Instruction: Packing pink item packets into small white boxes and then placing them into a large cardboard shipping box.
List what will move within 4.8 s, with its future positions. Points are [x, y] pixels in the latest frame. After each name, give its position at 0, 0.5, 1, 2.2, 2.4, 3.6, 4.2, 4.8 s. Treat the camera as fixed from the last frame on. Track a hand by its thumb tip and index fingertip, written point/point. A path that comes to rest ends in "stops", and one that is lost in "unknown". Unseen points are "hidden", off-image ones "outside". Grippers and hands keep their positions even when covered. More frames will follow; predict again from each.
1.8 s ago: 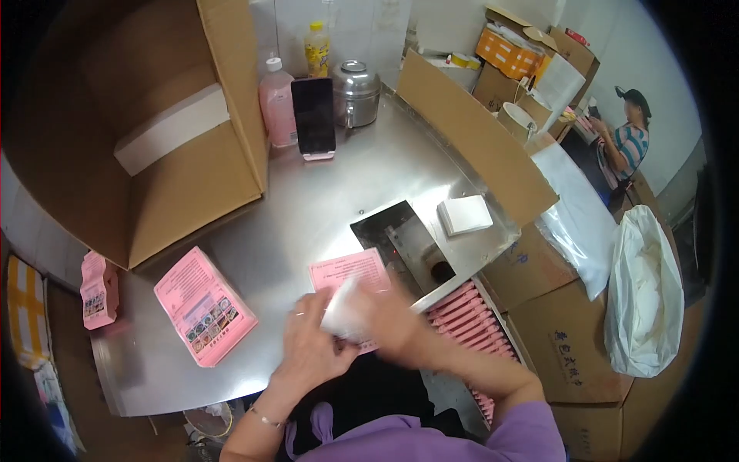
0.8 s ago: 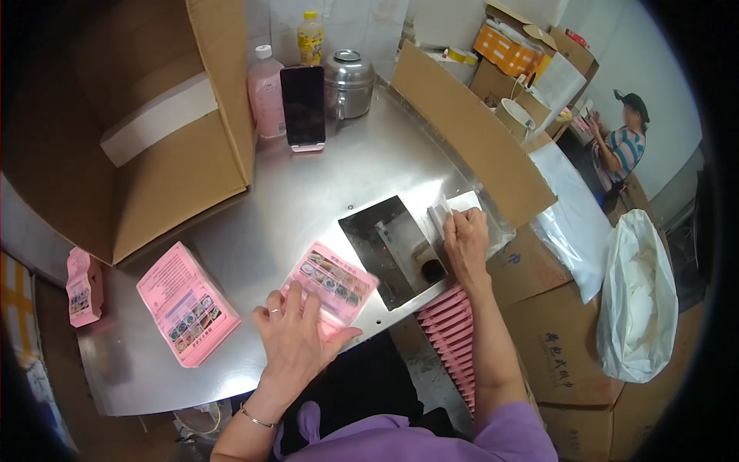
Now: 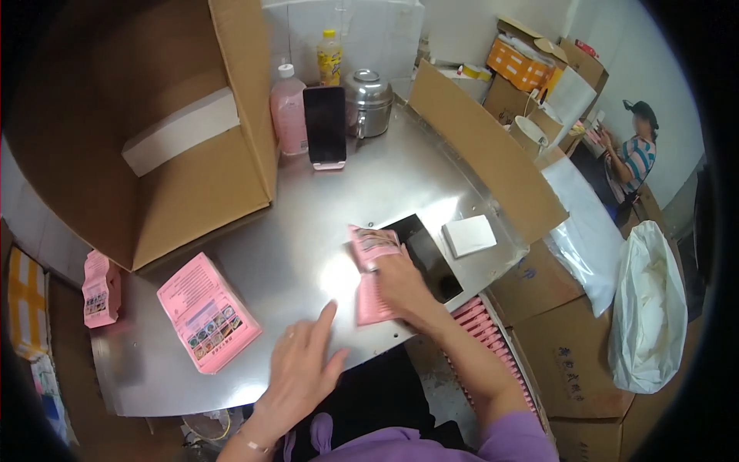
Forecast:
pink printed tissue wrapper: [376, 274] [427, 273] [427, 273] hidden hidden hidden hidden hidden
pink printed tissue wrapper: hidden [207, 305] [324, 306] [323, 307] [323, 306] [357, 292] [351, 305] [312, 312]
folded white tissues: hidden hidden [473, 229] [473, 225] [474, 225] hidden [344, 302] hidden
left hand: [336, 349]/[330, 305] [197, 330]/[195, 322] [330, 334]/[331, 325] [326, 334]/[324, 327] [324, 333]/[324, 326] [364, 343]/[318, 285] [363, 340]/[346, 307] [267, 329]/[239, 310]
right hand: [375, 272]/[372, 264] [465, 245]/[471, 244] [462, 247]/[468, 243] [470, 241]/[472, 249] [469, 241]/[471, 247] [329, 316]/[328, 297] [459, 255]/[467, 245] [368, 307]/[363, 295]

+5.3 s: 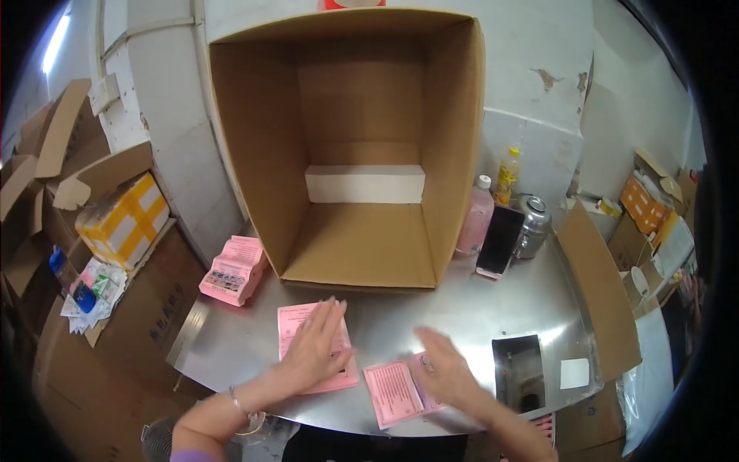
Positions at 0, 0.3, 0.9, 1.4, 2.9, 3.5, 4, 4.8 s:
long block of white tissues: [365, 185] [365, 185] [363, 185] [364, 186] [459, 302] [453, 304] [446, 304] [431, 304]
left hand: [351, 352]/[341, 304] [355, 258]/[339, 215] [330, 196]/[300, 177] [328, 191]/[309, 173] [383, 294]/[362, 265] [384, 294]/[360, 266] [375, 292]/[346, 261] [377, 298]/[350, 267]
right hand: [407, 365]/[417, 335] [401, 243]/[411, 229] [399, 193]/[426, 185] [393, 197]/[420, 174] [479, 325]/[499, 292] [473, 333]/[492, 301] [475, 331]/[496, 306] [537, 340]/[543, 310]

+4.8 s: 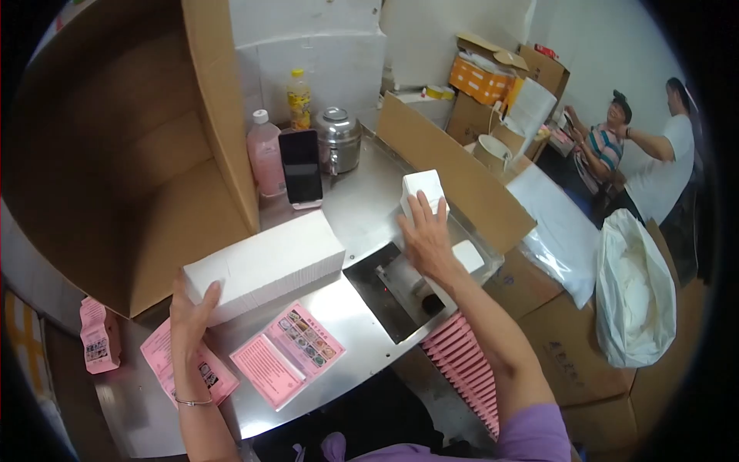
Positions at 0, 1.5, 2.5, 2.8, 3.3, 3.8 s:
long block of white tissues: [264, 266] [229, 280] [386, 206] [411, 207] [420, 196] [420, 196]
tall stack of white tissues: [423, 194] [425, 204] [434, 202] [452, 229] stops
tall stack of white tissues: hidden [384, 202] [406, 203] [424, 211] [433, 199] [433, 199]
tall stack of white tissues: hidden [270, 257] [375, 207] [394, 198] [411, 180] [411, 180]
loose white tissue: hidden hidden hidden [456, 218] [452, 219] [559, 253]
left hand: [212, 286]/[178, 267] [244, 284]/[192, 262] [333, 205]/[333, 209] [352, 186]/[347, 187] [367, 173]/[349, 168] [289, 371]/[277, 337]
right hand: [404, 246]/[394, 215] [275, 287]/[279, 251] [446, 208]/[447, 197] [460, 241]/[462, 229] [446, 240]/[451, 235] [584, 255]/[581, 257]

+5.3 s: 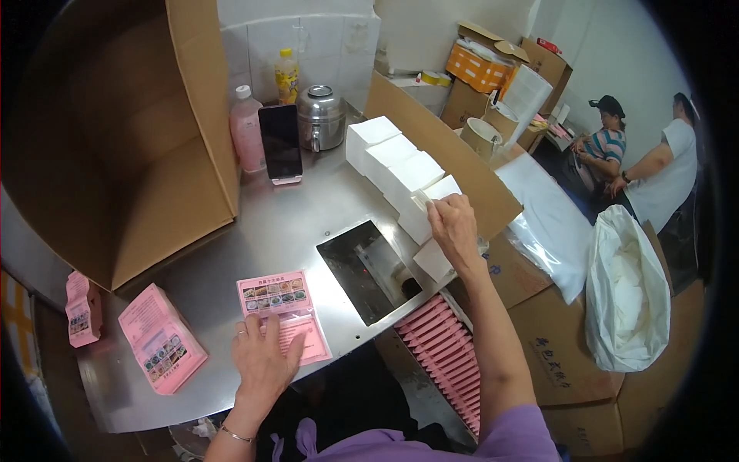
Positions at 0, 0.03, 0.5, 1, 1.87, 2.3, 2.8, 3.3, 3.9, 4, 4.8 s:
pink printed tissue wrapper: [283, 320] [284, 320] [318, 328] [330, 283] hidden hidden hidden hidden hidden hidden hidden
pink printed tissue wrapper: hidden hidden hidden hidden hidden [167, 331] [164, 337] [318, 321] [309, 321] [319, 314] [317, 317]
short stack of white tissues: [433, 260] [433, 260] [433, 260] [433, 260] [423, 265] [467, 181] hidden hidden hidden hidden hidden
tall stack of white tissues: [428, 208] [428, 208] [428, 208] [428, 208] [428, 208] [428, 208] [428, 208] [428, 208] [428, 208] [434, 211] [437, 226]
folded white tissues: [438, 193] [438, 193] [361, 241] [326, 270] hidden hidden hidden hidden hidden hidden hidden
folded white tissues: hidden hidden hidden hidden hidden hidden [436, 199] [439, 200] [302, 316] [313, 312] hidden
left hand: [301, 339]/[275, 319] [301, 339]/[275, 319] [311, 362]/[310, 331] [308, 362]/[302, 340] [163, 344]/[150, 325] [162, 343]/[157, 343] [161, 349]/[156, 346] [321, 339]/[321, 332] [318, 347]/[298, 316] [328, 340]/[309, 310] [333, 348]/[306, 325]
right hand: [430, 208]/[431, 208] [430, 208]/[432, 208] [370, 271]/[366, 249] [334, 278]/[329, 270] [402, 284]/[405, 269] [457, 212]/[455, 195] [426, 221]/[427, 211] [440, 223]/[439, 198] [362, 278]/[357, 260] [421, 229]/[434, 205] [433, 232]/[436, 224]

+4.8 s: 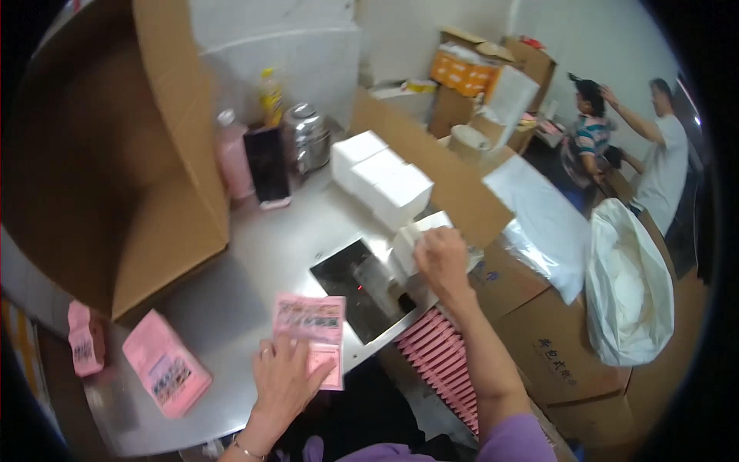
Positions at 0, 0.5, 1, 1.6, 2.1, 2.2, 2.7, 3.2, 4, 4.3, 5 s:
pink printed tissue wrapper: [309, 340] [296, 347] [347, 291] [392, 299] hidden hidden hidden hidden hidden hidden hidden
pink printed tissue wrapper: hidden hidden hidden [261, 341] [290, 327] [298, 321] [282, 331] [295, 349] [340, 296] [369, 298] hidden
folded white tissues: hidden hidden hidden [431, 229] [319, 301] [296, 314] [270, 327] hidden hidden hidden hidden
folded white tissues: hidden hidden hidden hidden hidden hidden hidden hidden hidden [425, 241] [334, 291]
left hand: [327, 370]/[299, 349] [303, 377]/[288, 332] [208, 379]/[198, 365] [274, 365]/[272, 352] [317, 366]/[284, 326] [311, 357]/[270, 320] [305, 365]/[278, 341] [303, 365]/[285, 341] [263, 387]/[263, 371] [173, 368]/[159, 358] [316, 376]/[305, 353]
right hand: [417, 248]/[419, 239] [297, 351]/[290, 333] [343, 298]/[351, 280] [421, 252]/[422, 244] [297, 343]/[292, 324] [288, 344]/[284, 329] [415, 245]/[421, 247] [428, 257]/[421, 236] [349, 310]/[351, 307] [398, 256]/[410, 255] [338, 319]/[331, 298]

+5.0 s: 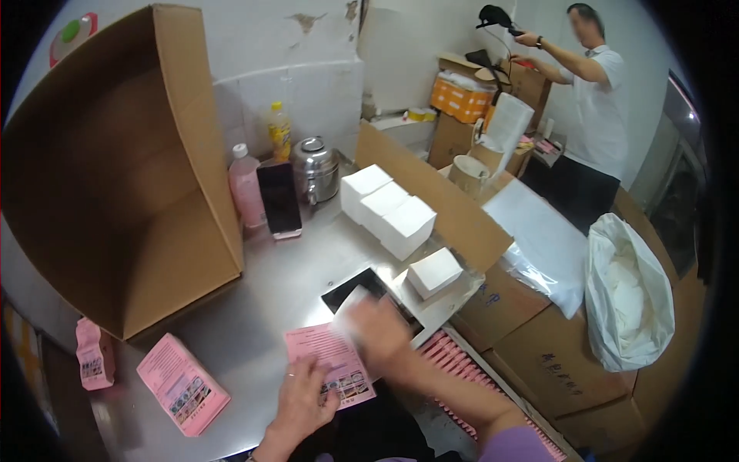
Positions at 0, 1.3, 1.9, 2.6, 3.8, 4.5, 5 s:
pink printed tissue wrapper: [329, 366] [312, 363] [343, 330] [394, 312] hidden hidden hidden
pink printed tissue wrapper: hidden hidden hidden [211, 360] [296, 346] [301, 355] [333, 364]
folded white tissues: hidden [441, 263] [337, 321] hidden hidden hidden hidden
folded white tissues: hidden hidden hidden [435, 264] [302, 355] hidden hidden
folded white tissues: hidden hidden hidden hidden hidden [436, 267] [407, 279]
left hand: [332, 393]/[322, 371] [322, 381]/[301, 359] [316, 400]/[307, 364] [209, 381]/[208, 375] [312, 383]/[282, 349] [327, 384]/[292, 353] [330, 388]/[318, 361]
right hand: [355, 338]/[349, 319] [438, 279]/[437, 262] [334, 323]/[335, 314] [434, 277]/[433, 268] [307, 373]/[299, 356] [420, 283]/[424, 278] [411, 299]/[407, 277]

